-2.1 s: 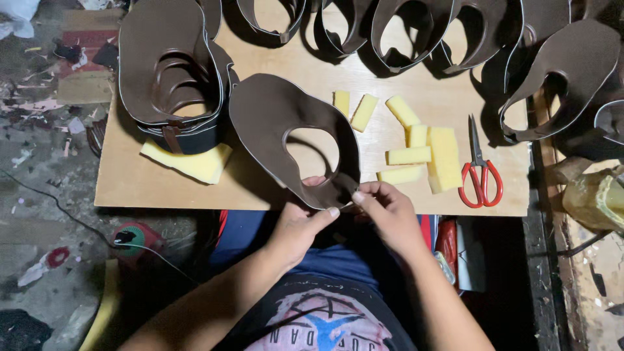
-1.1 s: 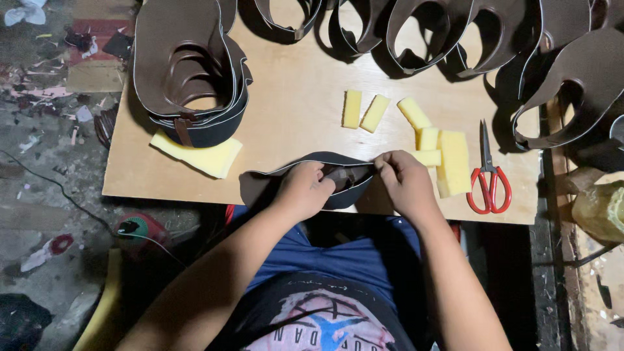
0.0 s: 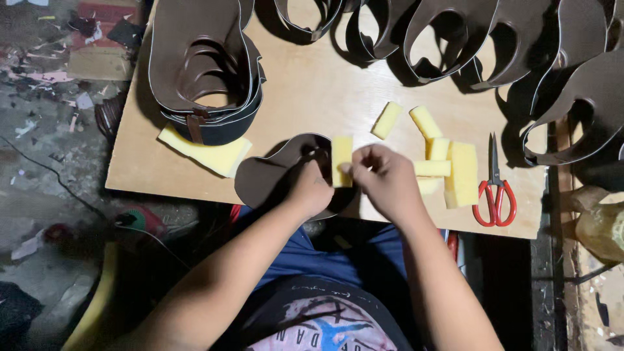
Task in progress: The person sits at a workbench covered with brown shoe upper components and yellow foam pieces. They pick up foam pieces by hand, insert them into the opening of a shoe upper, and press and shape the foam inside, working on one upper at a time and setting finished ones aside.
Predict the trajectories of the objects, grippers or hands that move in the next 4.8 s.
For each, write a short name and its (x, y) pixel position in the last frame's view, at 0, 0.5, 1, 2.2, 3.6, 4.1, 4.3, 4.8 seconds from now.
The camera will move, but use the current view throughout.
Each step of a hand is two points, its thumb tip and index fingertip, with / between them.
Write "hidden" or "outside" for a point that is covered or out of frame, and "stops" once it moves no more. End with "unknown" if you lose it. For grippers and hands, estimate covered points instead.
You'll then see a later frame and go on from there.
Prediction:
brown shoe upper: (290, 174) (310, 178) (313, 180) (312, 188) (310, 186) (311, 194) (311, 201) (308, 206)
left hand: (339, 176)/(341, 163) (361, 183)/(368, 159) (361, 186)/(366, 158) (354, 185)/(359, 182) (356, 179)/(354, 171) (361, 190)/(357, 177) (359, 190)/(355, 178) (351, 190)/(354, 172)
right hand: (352, 163)/(359, 161) (369, 178)/(372, 174) (366, 168)/(379, 157) (362, 181)/(370, 172) (364, 188)/(371, 176) (374, 183)/(374, 179) (376, 187)/(378, 179) (364, 194)/(368, 175)

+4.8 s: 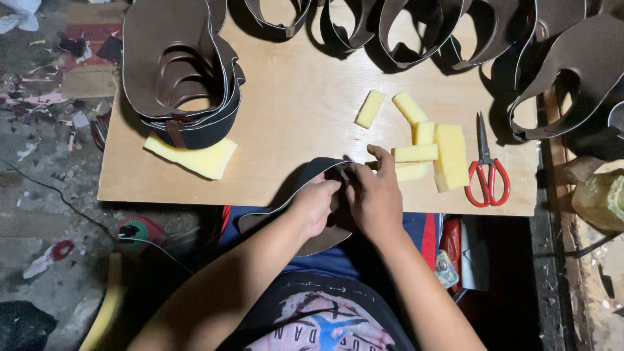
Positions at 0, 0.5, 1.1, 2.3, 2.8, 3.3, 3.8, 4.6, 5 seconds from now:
brown shoe upper: (297, 203) (297, 203) (305, 188) (280, 201) (278, 211) (282, 206) (284, 210) (301, 232) (295, 233)
left hand: (340, 183)/(343, 166) (339, 187)/(346, 168) (355, 217)/(344, 173) (315, 187)/(319, 172) (322, 195)/(331, 179) (321, 195)/(324, 173) (320, 193)/(325, 179) (296, 176)/(295, 168) (303, 174)/(305, 167)
right hand: (351, 186)/(352, 166) (343, 185)/(343, 171) (368, 168)/(387, 159) (325, 188)/(338, 184) (322, 195)/(319, 187) (327, 186)/(340, 179) (334, 184)/(333, 179) (318, 206)/(330, 192) (310, 214)/(312, 197)

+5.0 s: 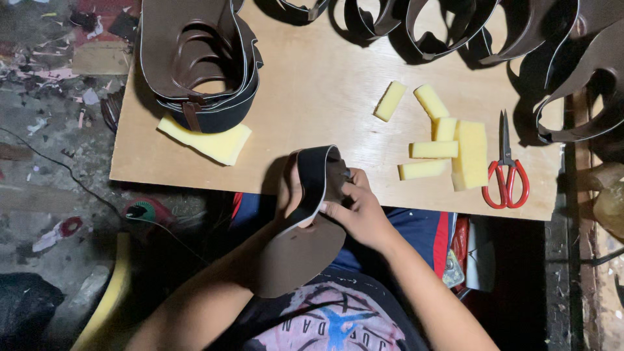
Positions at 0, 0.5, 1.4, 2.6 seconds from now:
brown shoe upper: (307, 224) (302, 226) (304, 232) (347, 189)
left hand: (319, 165)/(321, 158) (318, 162)/(325, 157) (324, 169)/(329, 166) (332, 182)/(329, 179)
right hand: (323, 206)/(327, 189) (328, 197)/(339, 192) (337, 190)/(338, 189) (348, 183)/(357, 175)

